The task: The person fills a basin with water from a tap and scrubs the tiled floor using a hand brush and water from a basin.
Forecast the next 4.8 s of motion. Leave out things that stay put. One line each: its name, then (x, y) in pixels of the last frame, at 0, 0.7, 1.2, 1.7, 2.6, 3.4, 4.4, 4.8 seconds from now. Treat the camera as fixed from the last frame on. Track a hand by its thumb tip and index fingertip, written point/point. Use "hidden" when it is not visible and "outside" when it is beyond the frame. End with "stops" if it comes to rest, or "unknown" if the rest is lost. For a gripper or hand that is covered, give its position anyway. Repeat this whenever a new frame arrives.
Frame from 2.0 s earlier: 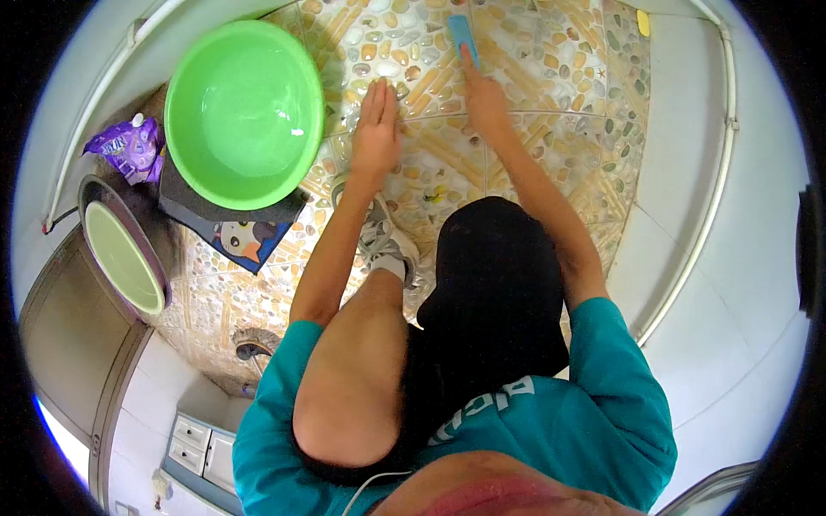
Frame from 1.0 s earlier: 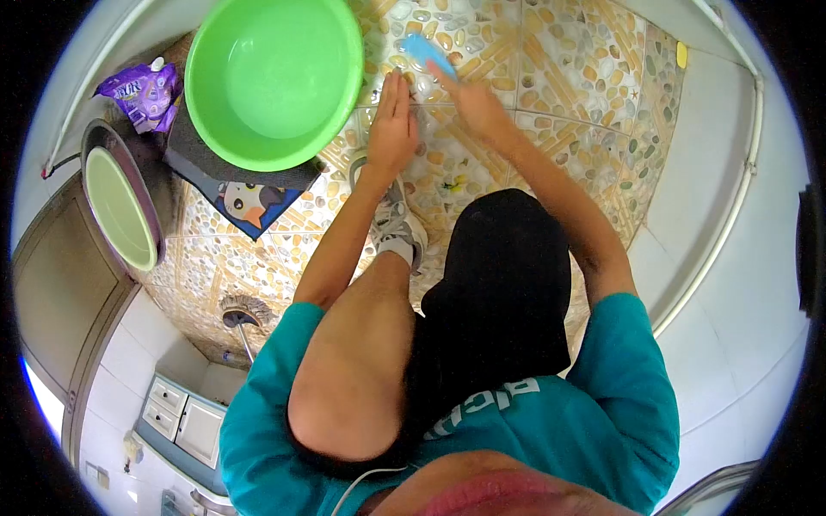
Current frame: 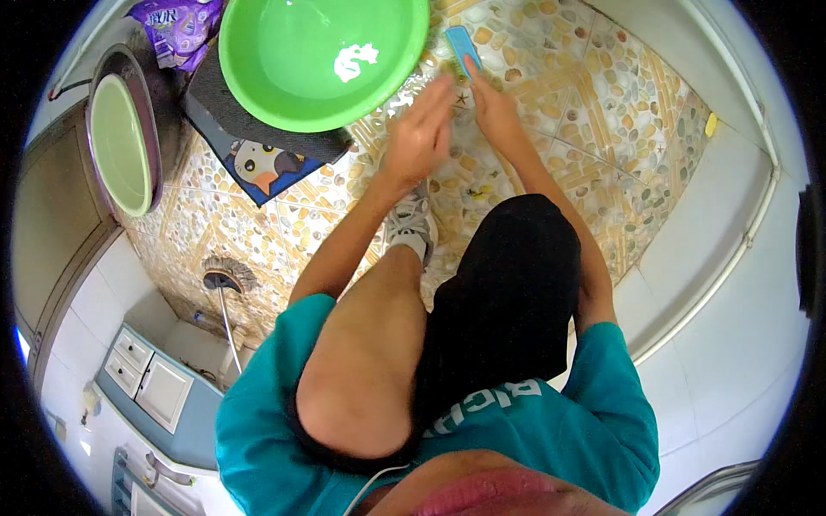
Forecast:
blue hand scrub brush: (469, 59) (491, 60) (484, 20) (487, 2) (553, 94) (547, 143) (523, 59) (495, 100)
left hand: (444, 113)/(455, 94) (440, 81)/(447, 73) (459, 98)/(481, 55) (472, 91)/(498, 65) (481, 95)/(498, 67) (480, 88)/(500, 65) (457, 97)/(471, 69) (458, 98)/(469, 70)
right hand: (473, 90)/(467, 58) (487, 99)/(485, 66) (497, 53)/(480, 21) (506, 39)/(510, 3) (551, 143)/(554, 100) (548, 172)/(557, 142) (527, 97)/(529, 57) (506, 137)/(494, 102)

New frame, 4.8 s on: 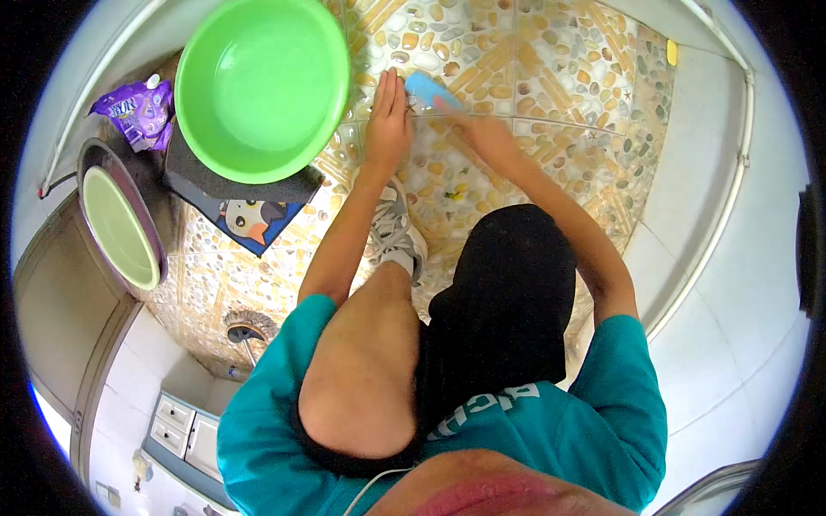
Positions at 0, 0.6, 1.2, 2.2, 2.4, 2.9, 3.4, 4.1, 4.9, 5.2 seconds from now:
blue hand scrub brush: (440, 99) (424, 81) (452, 21) (454, 108) (474, 21) (491, 44) (435, 125) (429, 122) (418, 147) (432, 167)
bright green plastic basin: (262, 88) (262, 88) (262, 88) (262, 88) (262, 88) (262, 88) (262, 88) (262, 88) (276, 107) (296, 122)
left hand: (403, 109)/(404, 79) (291, 83)/(300, 79) (389, 108)/(386, 61) (400, 111)/(402, 82) (400, 108)/(403, 82) (401, 136)/(400, 107) (375, 180)/(380, 149) (338, 168)/(343, 156) (290, 183)/(295, 174) (291, 213)/(295, 204)
right hand: (463, 132)/(440, 102) (441, 111)/(427, 84) (467, 61)/(453, 22) (475, 125)/(455, 97) (486, 61)/(471, 24) (494, 83)/(487, 46) (459, 155)/(437, 128) (441, 149)/(429, 121) (423, 171)/(417, 146) (434, 187)/(432, 164)

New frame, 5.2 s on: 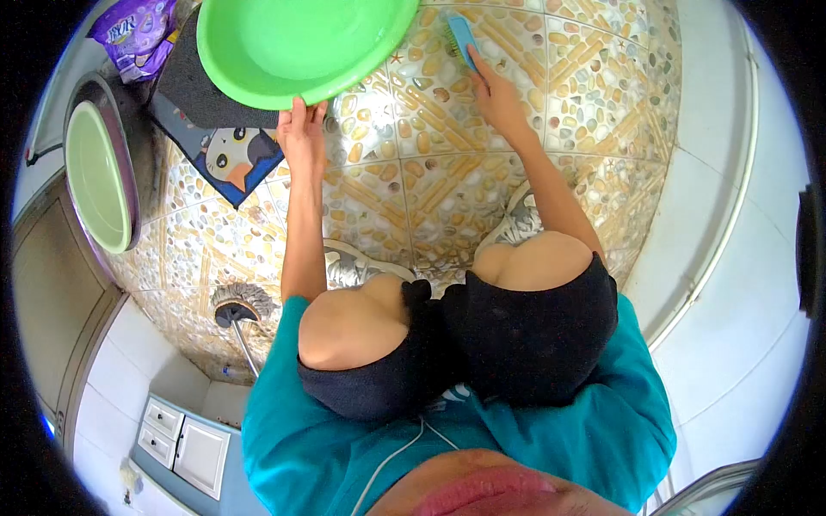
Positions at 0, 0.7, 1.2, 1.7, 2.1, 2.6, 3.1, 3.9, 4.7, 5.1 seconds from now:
blue hand scrub brush: (469, 49) (401, 64) (457, 80) (509, 84) (485, 40) (445, 122) (470, 124) (469, 139) (428, 154) (431, 147)
bright green plastic basin: (307, 26) (297, 90) (290, 92) stops
left hand: (295, 99)/(301, 91) (295, 184)/(299, 169) (280, 117)/(281, 108) (388, 79)/(394, 73) (419, 111)/(422, 86) (411, 131)/(426, 109) (384, 132)/(378, 97) (394, 102)/(404, 97) (418, 150)/(431, 138) (415, 156)/(430, 149)
right hand: (472, 74)/(470, 44) (385, 79)/(389, 49) (453, 99)/(462, 73) (502, 107)/(513, 83) (493, 75)/(490, 42) (469, 151)/(453, 119) (478, 157)/(473, 132) (466, 171)/(471, 142) (446, 185)/(436, 165) (445, 180)/(439, 151)

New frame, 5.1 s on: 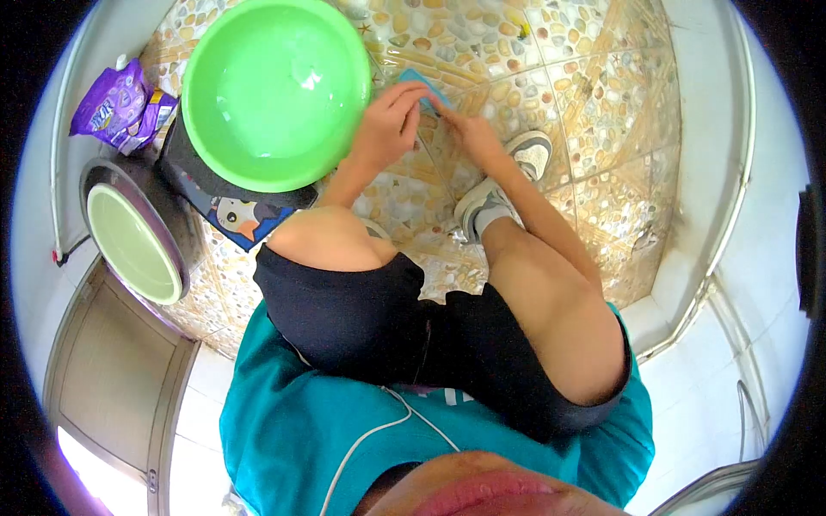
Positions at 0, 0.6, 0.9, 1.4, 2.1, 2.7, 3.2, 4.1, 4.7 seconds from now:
blue hand scrub brush: (431, 95) (465, 70) (478, 62) (402, 50) (443, 42) (436, 60) (447, 62) (478, 20) (471, 32)
left hand: (413, 104)/(424, 92) (321, 76)/(332, 72) (382, 69)/(388, 59) (412, 92)/(417, 57) (413, 107)/(417, 76) (391, 116)/(404, 97) (332, 62)/(341, 48) (402, 100)/(412, 71) (300, 87)/(303, 82)
right hand: (457, 122)/(441, 97) (469, 98)/(468, 71) (476, 97)/(479, 65) (440, 71)/(425, 46) (461, 77)/(447, 46) (446, 91)/(438, 61) (454, 89)/(452, 65) (480, 58)/(473, 27) (473, 60)/(473, 32)

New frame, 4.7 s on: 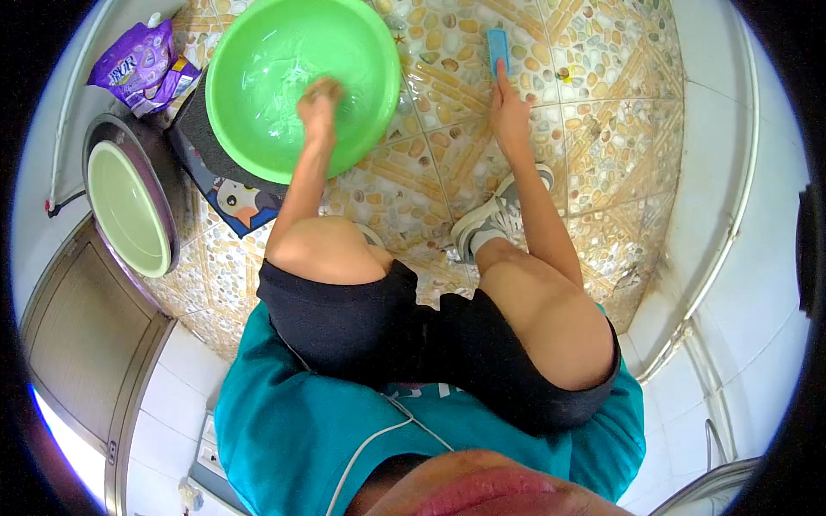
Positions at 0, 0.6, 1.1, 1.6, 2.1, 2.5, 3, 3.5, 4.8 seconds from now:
blue hand scrub brush: (499, 62) (499, 31) (532, 59) (531, 92) (459, 97) (466, 92) (505, 50) (511, 23) (502, 7)
left hand: (326, 84)/(329, 80) (439, 96)/(443, 68) (430, 103)/(440, 71) (435, 117)/(456, 92) (293, 95)/(292, 84) (369, 66)/(384, 63) (431, 123)/(446, 90) (422, 116)/(433, 85) (413, 128)/(431, 90)
right hand: (496, 89)/(501, 62) (499, 75)/(490, 44) (523, 89)/(532, 60) (523, 123)/(530, 93) (464, 127)/(464, 99) (467, 125)/(468, 97) (494, 93)/(489, 59) (512, 53)/(509, 27) (508, 40)/(504, 10)

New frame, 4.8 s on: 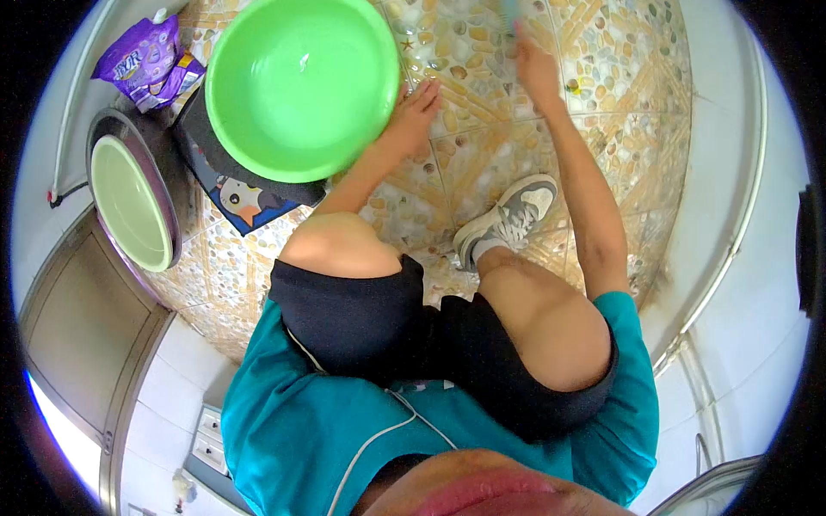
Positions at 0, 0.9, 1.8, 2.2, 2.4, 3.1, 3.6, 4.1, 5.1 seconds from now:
blue hand scrub brush: (514, 15) (511, 152) (542, 207) (549, 238) (547, 243) (542, 224) (556, 228) (550, 232) (552, 243)
bright green plastic basin: (302, 85) (300, 81) (409, 62) (472, 78) (472, 73) (466, 56) stops
left hand: (419, 135)/(438, 97) (394, 100)/(370, 66) (455, 130)/(477, 99) (456, 150)/(494, 135) (437, 150)/(477, 136) (540, 157)/(538, 153) (587, 174)/(619, 151) (559, 178)/(563, 174) (526, 204)/(544, 206)
right hand: (518, 49)/(516, 19) (510, 180)/(514, 153) (526, 223)/(543, 212) (529, 254)/(544, 242) (528, 260)/(542, 247) (523, 236)/(540, 226) (539, 241)/(556, 232) (530, 245)/(548, 236) (532, 253)/(551, 247)

